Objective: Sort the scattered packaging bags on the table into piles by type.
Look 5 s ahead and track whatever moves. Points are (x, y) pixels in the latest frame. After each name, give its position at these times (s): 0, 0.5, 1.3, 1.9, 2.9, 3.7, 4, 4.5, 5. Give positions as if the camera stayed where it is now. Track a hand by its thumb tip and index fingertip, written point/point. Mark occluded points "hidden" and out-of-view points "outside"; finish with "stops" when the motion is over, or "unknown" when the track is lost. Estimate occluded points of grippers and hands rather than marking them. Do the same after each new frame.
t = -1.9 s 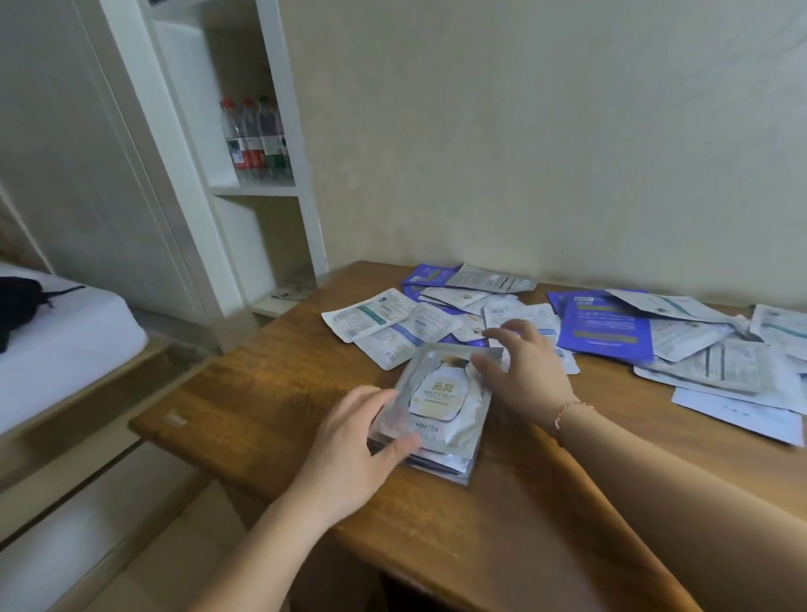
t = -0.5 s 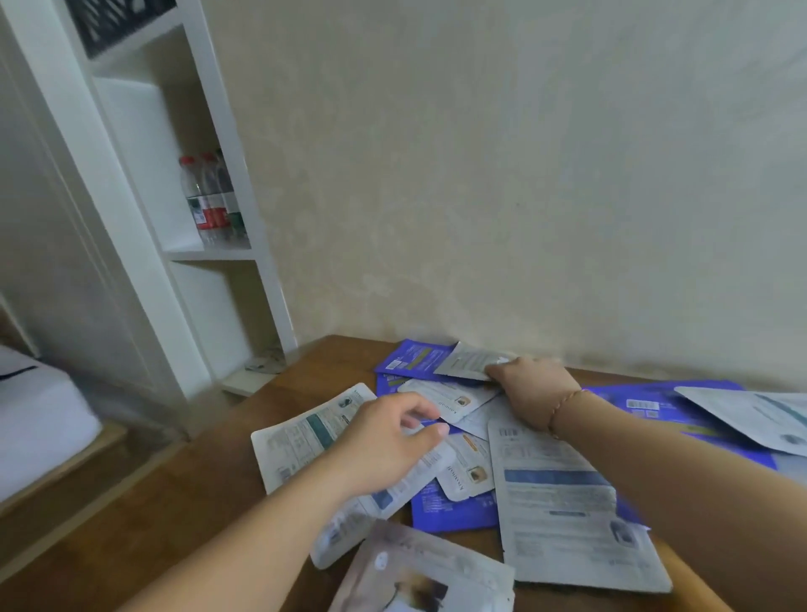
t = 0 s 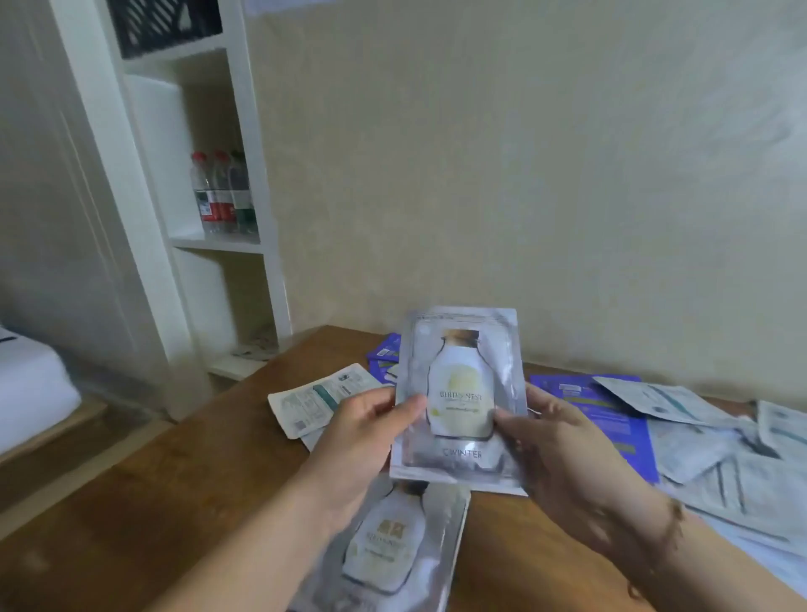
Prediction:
silver bottle-print packet: (460, 397) (393, 515) (405, 559) (385, 520) stops
silver bottle-print packet: (744, 490) (744, 490) (744, 490) (748, 521) outside outside outside outside outside
silver bottle-print packet: hidden hidden hidden hidden (696, 495) (620, 453) (612, 459) stops
pale blue-white packet: (757, 555) (757, 555) (757, 555) (757, 555) (757, 555) (757, 555) outside (806, 599) (806, 599)
white packet with orange stripe: hidden hidden hidden hidden (788, 581) (700, 492) (725, 508) (686, 497) (686, 497)
left hand: (423, 398)/(438, 404) (358, 498)/(347, 462) outside/(417, 505) (669, 562)/(640, 480) (688, 538)/(748, 498) (717, 551)/(713, 496) outside outside (626, 581)/(629, 578)
right hand: (486, 418)/(461, 389) (452, 457)/(451, 428) (414, 488)/(419, 470) (716, 534)/(716, 476) outside outside outside unknown

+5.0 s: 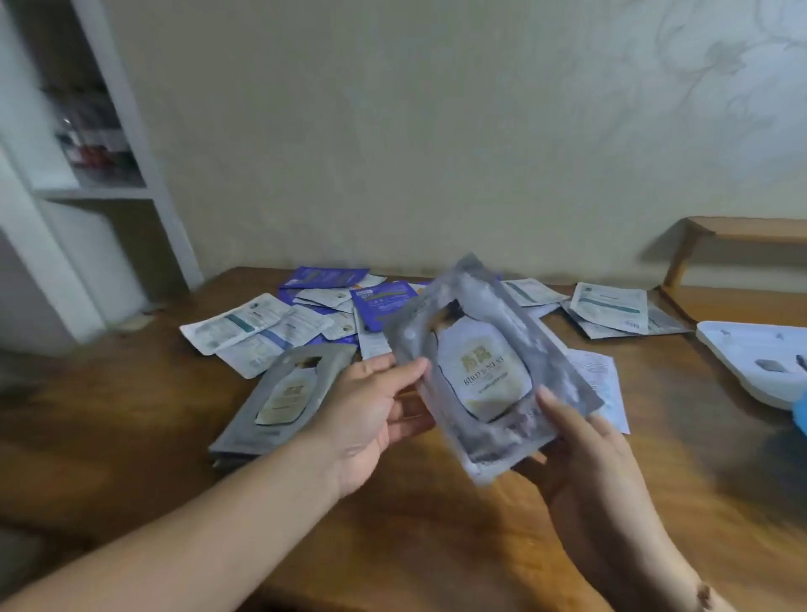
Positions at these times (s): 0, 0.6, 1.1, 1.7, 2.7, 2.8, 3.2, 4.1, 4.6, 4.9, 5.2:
silver bottle-print packet: (489, 368) (301, 382) (301, 394) (312, 410) (319, 415) (317, 408) (278, 397) stops
silver bottle-print packet: (649, 324) (649, 324) (649, 324) (649, 324) (649, 324) (649, 324) (633, 326) (691, 455) (722, 581) (590, 427) (419, 382)
green illustrated packet with teal-striped back: (610, 307) (610, 307) (610, 307) (610, 307) (610, 307) (610, 307) (610, 307) (655, 374) (640, 392) stops
pale blue-white packet: (599, 385) (599, 385) (599, 385) (599, 385) (599, 385) (599, 385) (599, 385) (548, 403) (540, 404) stops
left hand: (429, 366)/(433, 366) (282, 350)/(278, 345) (301, 447)/(293, 358) (320, 462)/(305, 373) (315, 484)/(319, 381) (328, 481)/(329, 374) (537, 412)/(533, 360) (641, 427)/(628, 380) (632, 581)/(689, 547) (587, 467)/(592, 455) (383, 385)/(356, 331)
right hand: (534, 393)/(506, 376) (293, 411)/(331, 337) (305, 346)/(319, 321) (304, 378)/(311, 345) (312, 338)/(319, 352) (331, 320)/(337, 321) (593, 332)/(596, 330) (741, 557)/(743, 537) outside (625, 339)/(618, 340) (456, 310)/(453, 314)

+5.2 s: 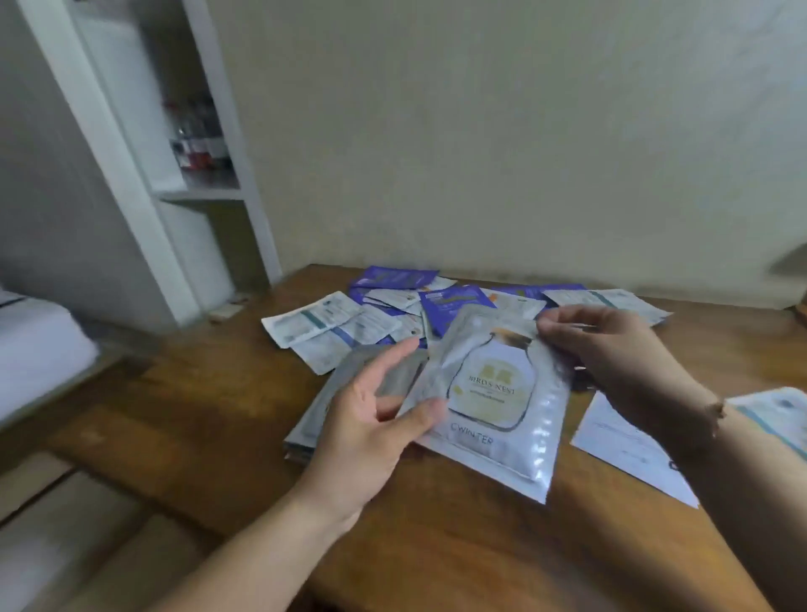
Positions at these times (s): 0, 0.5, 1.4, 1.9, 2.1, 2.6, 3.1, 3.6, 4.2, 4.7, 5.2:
silver bottle-print packet: (492, 397) (352, 391) (369, 396) (356, 396) (356, 396) (356, 396) (356, 396) hidden hidden hidden hidden
silver bottle-print packet: (544, 341) (544, 341) (544, 341) (514, 349) (534, 375) (605, 360) (385, 368) (367, 397) (375, 409) (380, 412) (383, 416)
left hand: (459, 402)/(431, 341) (316, 412)/(320, 401) (399, 456)/(386, 373) (488, 445)/(488, 389) (522, 438)/(505, 347) (573, 374)/(587, 371) (337, 354)/(340, 347) (354, 439)/(338, 363) (384, 483)/(381, 385) (397, 443)/(373, 362) (405, 457)/(383, 369)
right hand: (539, 323)/(535, 327) (394, 335)/(396, 333) (388, 358)/(379, 352) (540, 362)/(539, 366) (582, 389)/(573, 392) (654, 370)/(628, 364) (415, 322)/(433, 298) (390, 346)/(404, 318) (380, 366)/(385, 345) (356, 349)/(350, 337) (371, 357)/(356, 349)

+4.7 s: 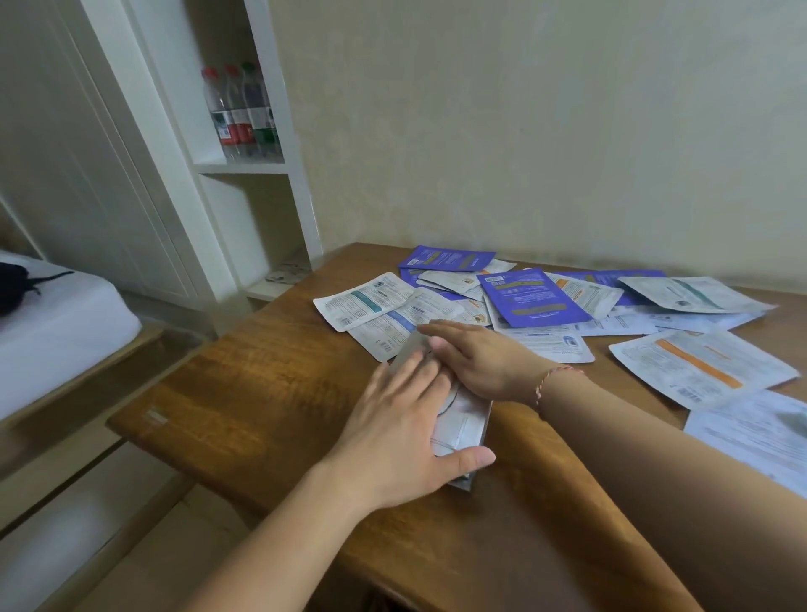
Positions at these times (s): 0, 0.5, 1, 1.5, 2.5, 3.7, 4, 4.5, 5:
silver bottle-print packet: (448, 404) (451, 407) (446, 403) (443, 400) (409, 376) stops
green illustrated packet with teal-striped back: (363, 300) (363, 300) (363, 300) (363, 300) (363, 300) (338, 295) (302, 308) (353, 301) (364, 299)
purple packet: (532, 298) (532, 298) (532, 298) (532, 298) (543, 291) (715, 315) (681, 293) (681, 293) (638, 336)
white packet with orange stripe: (702, 365) (702, 365) (702, 365) (702, 365) (748, 373) hidden hidden hidden hidden
white packet with orange stripe: (588, 295) (588, 295) (588, 295) (588, 295) (588, 295) (588, 295) (588, 295) (607, 288) (570, 272)
purple packet: hidden hidden hidden hidden (489, 317) (489, 317) (489, 317) (550, 292) (583, 295)
white packet with blue stripe: (401, 322) (401, 322) (401, 322) (401, 322) (401, 322) (384, 329) (356, 341) (391, 341) (400, 327)
white packet with blue stripe: (549, 343) (549, 343) (549, 343) (549, 343) (580, 334) (660, 338) (623, 296) (623, 296) (768, 319)
left hand: (492, 445)/(452, 353) (497, 459)/(461, 361) (497, 491)/(460, 364) (490, 471)/(459, 367) (600, 341)/(571, 297) (443, 326)/(437, 279) (407, 307)/(394, 280) (438, 329)/(448, 294) (476, 318)/(490, 286)
right hand: (430, 338)/(418, 323) (446, 347)/(425, 336) (454, 331)/(451, 327) (457, 337)/(453, 333) (676, 398)/(641, 360) (660, 313)/(652, 288) (557, 304)/(547, 289) (555, 310)/(561, 289) (629, 391)/(656, 333)

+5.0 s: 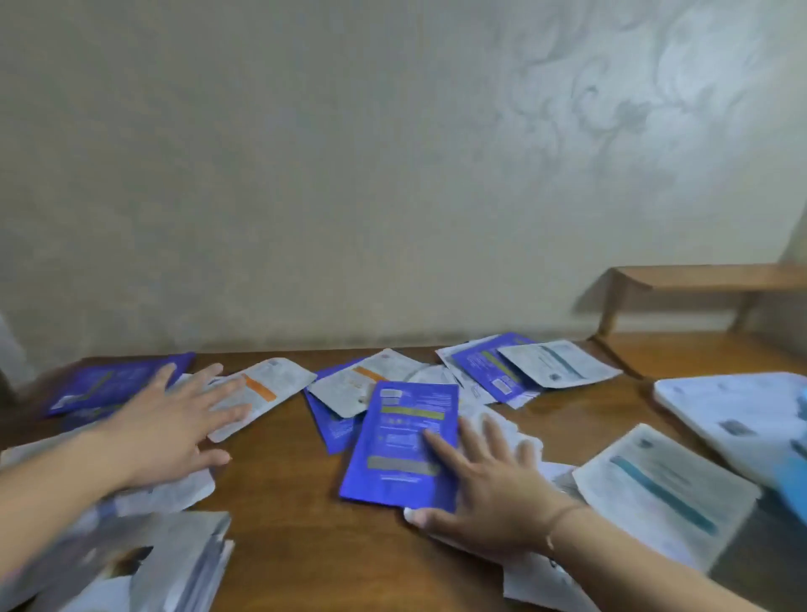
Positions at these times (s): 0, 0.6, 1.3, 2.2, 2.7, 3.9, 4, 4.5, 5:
green illustrated packet with teal-striped back: (666, 495) (666, 495) (710, 494) (647, 462) (605, 420) outside outside outside outside
green illustrated packet with teal-striped back: (557, 363) (583, 361) (537, 422) (494, 417) (452, 416) stops
green illustrated packet with teal-striped back: (70, 458) (96, 447) stops
purple packet: (406, 444) (270, 464) stops
pale blue-white packet: (549, 562) (549, 562) (549, 562) (609, 576) (602, 467) (540, 469) stops
purple packet: (494, 366) (503, 364) (412, 372) stops
left hand: (242, 451)/(261, 400) (388, 456)/(372, 380) (523, 419)/(508, 381) (594, 573)/(577, 459) (609, 451)/(538, 356) outside/(307, 497) outside outside outside
right hand: (409, 513)/(431, 421) (516, 405)/(526, 382) (584, 519)/(571, 451) (639, 478)/(607, 448) (650, 455)/(614, 432) (386, 593)/(393, 534) outside/(384, 551) outside/(292, 574) (314, 504)/(298, 475)

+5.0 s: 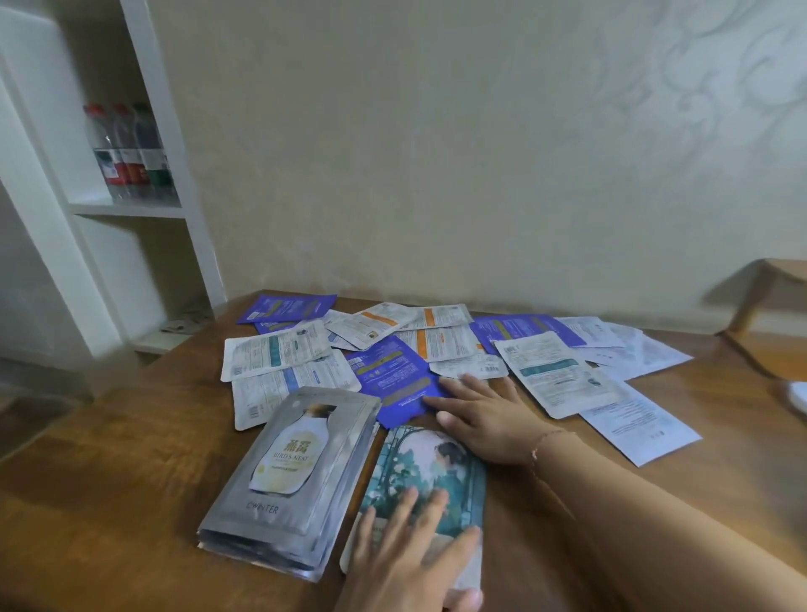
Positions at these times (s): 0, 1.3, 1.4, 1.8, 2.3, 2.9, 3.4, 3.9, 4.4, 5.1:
green illustrated packet with teal-striped back: (419, 505) (393, 492) (393, 492) (393, 492) hidden hidden hidden hidden hidden hidden
green illustrated packet with teal-striped back: (555, 372) (622, 433) (616, 437) (539, 468) (432, 506) (429, 509) (432, 464) stops
green illustrated packet with teal-striped back: (275, 350) (275, 350) (275, 350) (275, 350) (275, 350) (275, 350) (285, 349) (285, 352) (385, 312) (432, 485)
left hand: outside/(477, 563) (656, 465)/(614, 456) (639, 469)/(610, 460) (510, 514)/(488, 435) (404, 610)/(397, 558) (429, 602)/outside (297, 367)/(284, 336) (274, 365)/(277, 361) (328, 278)/(334, 295) (423, 409)/(427, 397)
right hand: (438, 411)/(423, 391) (693, 350)/(694, 334) (685, 354)/(679, 325) (554, 415)/(557, 379) (440, 454)/(446, 410) (424, 510)/(406, 434) (369, 355)/(364, 333) (367, 342)/(356, 336) (400, 339)/(396, 317) (479, 522)/(481, 441)

